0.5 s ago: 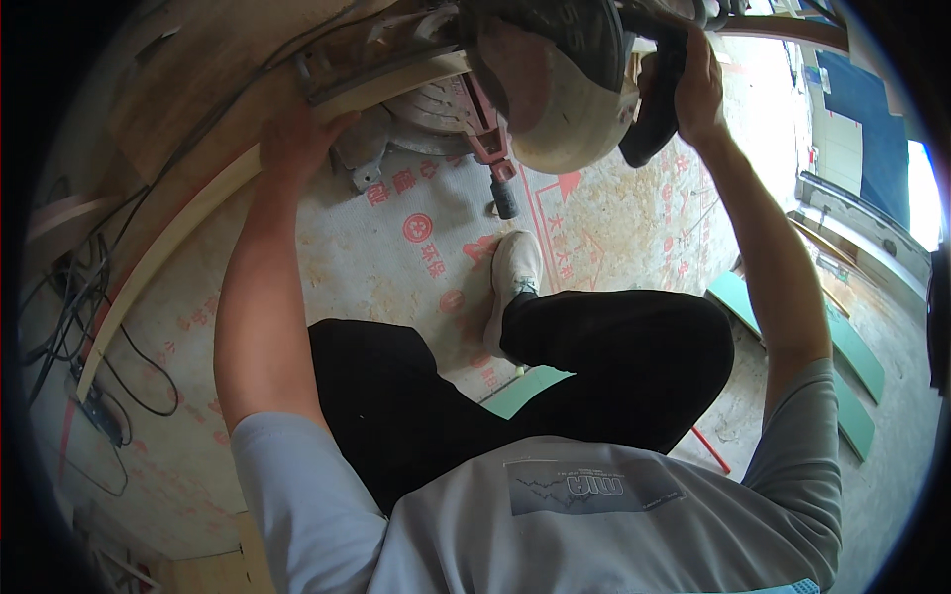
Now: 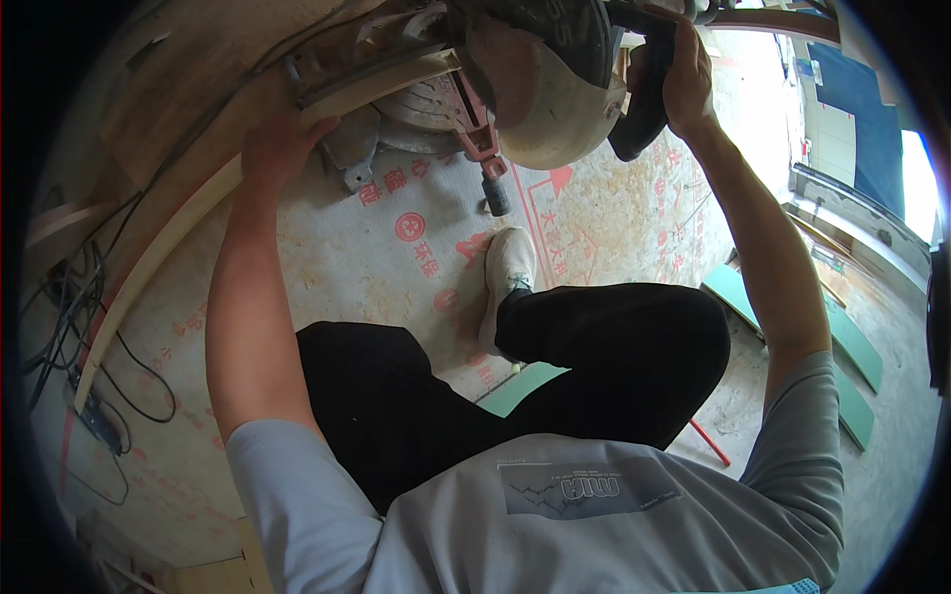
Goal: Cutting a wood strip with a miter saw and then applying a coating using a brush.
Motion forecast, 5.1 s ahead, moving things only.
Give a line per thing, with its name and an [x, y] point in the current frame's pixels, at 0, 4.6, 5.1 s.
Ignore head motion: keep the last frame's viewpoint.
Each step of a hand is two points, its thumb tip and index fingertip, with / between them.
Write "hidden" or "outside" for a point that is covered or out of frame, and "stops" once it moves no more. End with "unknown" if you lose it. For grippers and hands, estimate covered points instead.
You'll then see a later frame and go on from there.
long thin wood strip: [218, 187] [218, 217] [247, 181]
left hand: [337, 122]/[294, 129] [323, 158]/[291, 154] [277, 161]/[256, 180]

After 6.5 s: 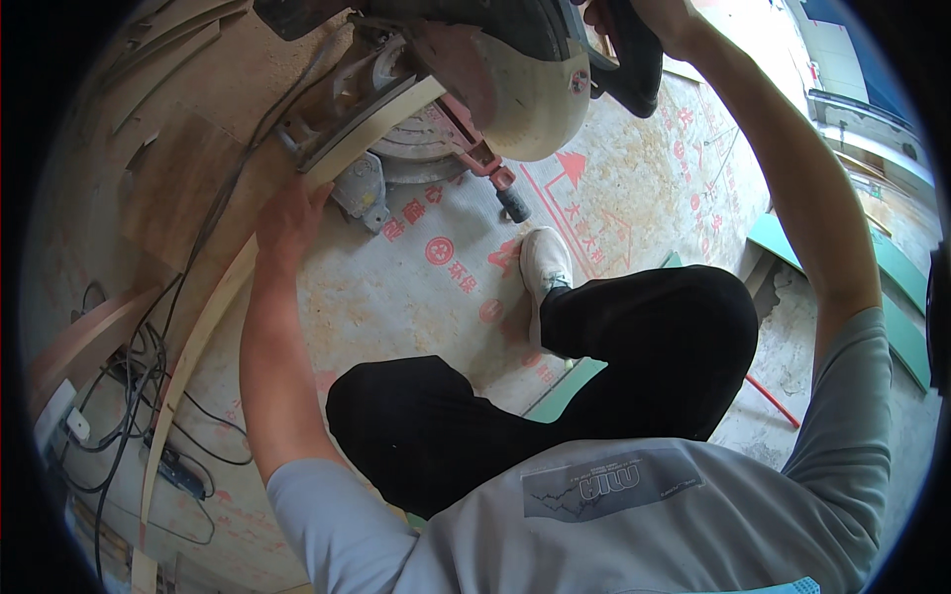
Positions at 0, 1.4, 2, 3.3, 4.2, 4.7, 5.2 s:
long thin wood strip: [241, 267] [234, 286] [236, 279] [240, 275] stops
miter saw: [468, 77] [471, 102] [475, 101] [470, 94] stops
right hand: outside outside outside [628, 9]/[581, 2] [626, 9]/[581, 6] outside outside

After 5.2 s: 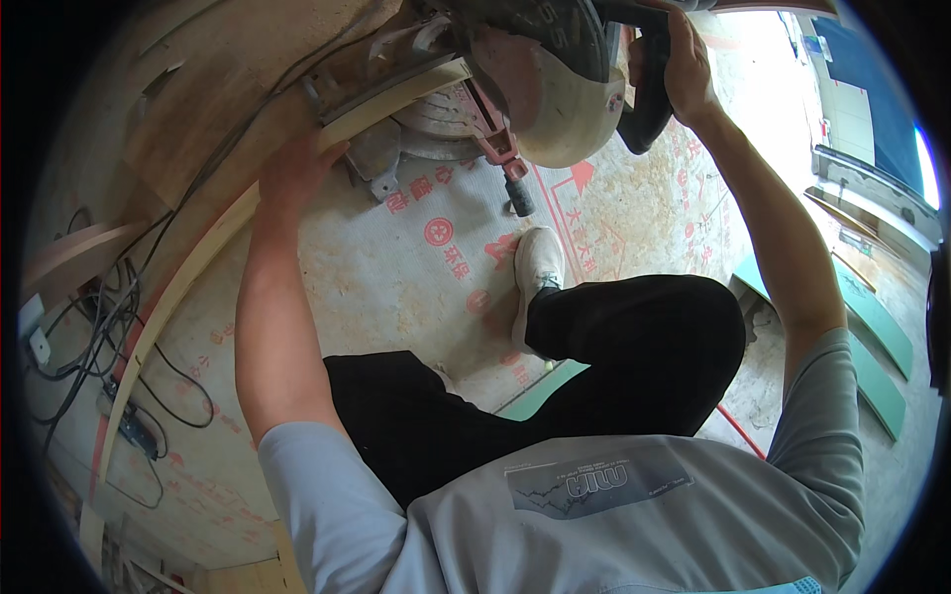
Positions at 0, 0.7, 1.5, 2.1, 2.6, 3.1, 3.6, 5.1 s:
right hand: [692, 14]/[638, 3] [680, 34]/[636, 19] [704, 16]/[644, 3] [676, 34]/[635, 20] [680, 17]/[635, 4] [677, 34]/[634, 19] stops

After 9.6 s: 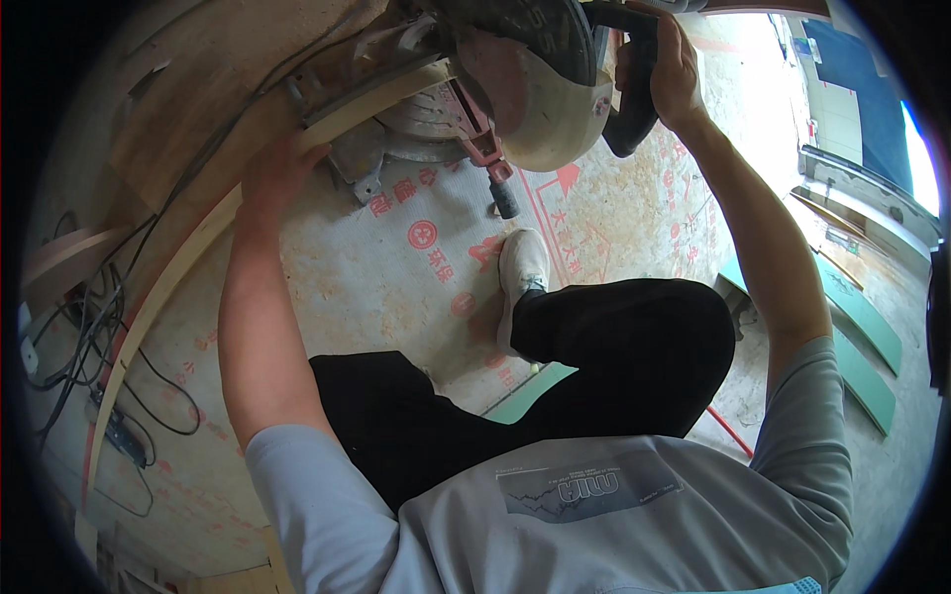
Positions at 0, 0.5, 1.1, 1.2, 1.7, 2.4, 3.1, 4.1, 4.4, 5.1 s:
left hand: [327, 146]/[300, 133] [327, 146]/[300, 129] [333, 146]/[300, 146] [333, 145]/[299, 145] [340, 140]/[303, 139] [345, 135]/[306, 122] [331, 146]/[303, 133] [324, 152]/[301, 130] [327, 150]/[302, 132] [334, 144]/[306, 138]
right hand: [674, 15]/[631, 13] [669, 36]/[627, 23] [667, 41]/[628, 26] [666, 41]/[628, 26] [665, 40]/[628, 25] [671, 25]/[630, 13] outside [667, 40]/[626, 28] [667, 43]/[627, 28] outside

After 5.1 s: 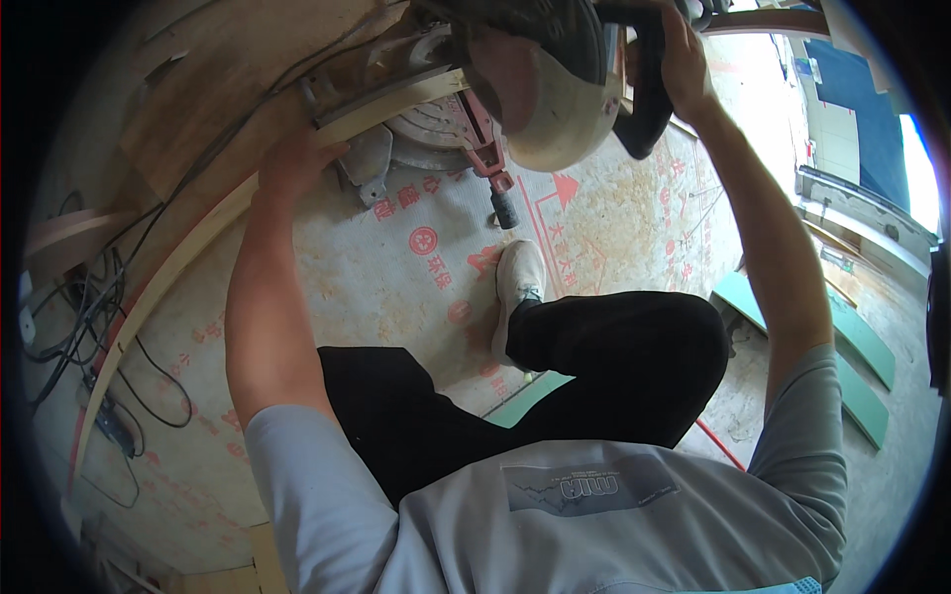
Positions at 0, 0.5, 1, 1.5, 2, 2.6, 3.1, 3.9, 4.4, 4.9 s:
long thin wood strip: [235, 203] [232, 208] [230, 210] [313, 223] [418, 358] hidden hidden hidden hidden hidden
miter saw: [504, 80] [506, 90] [500, 96] [469, 65] [512, 57] stops
left hand: [342, 149]/[315, 140] [337, 152]/[314, 136] [338, 153]/[310, 135] [339, 232]/[323, 235] [372, 405]/[353, 393] unknown
right hand: [671, 12]/[631, 16] [669, 41]/[628, 32] [663, 59]/[627, 46] outside [729, 268]/[725, 224] unknown

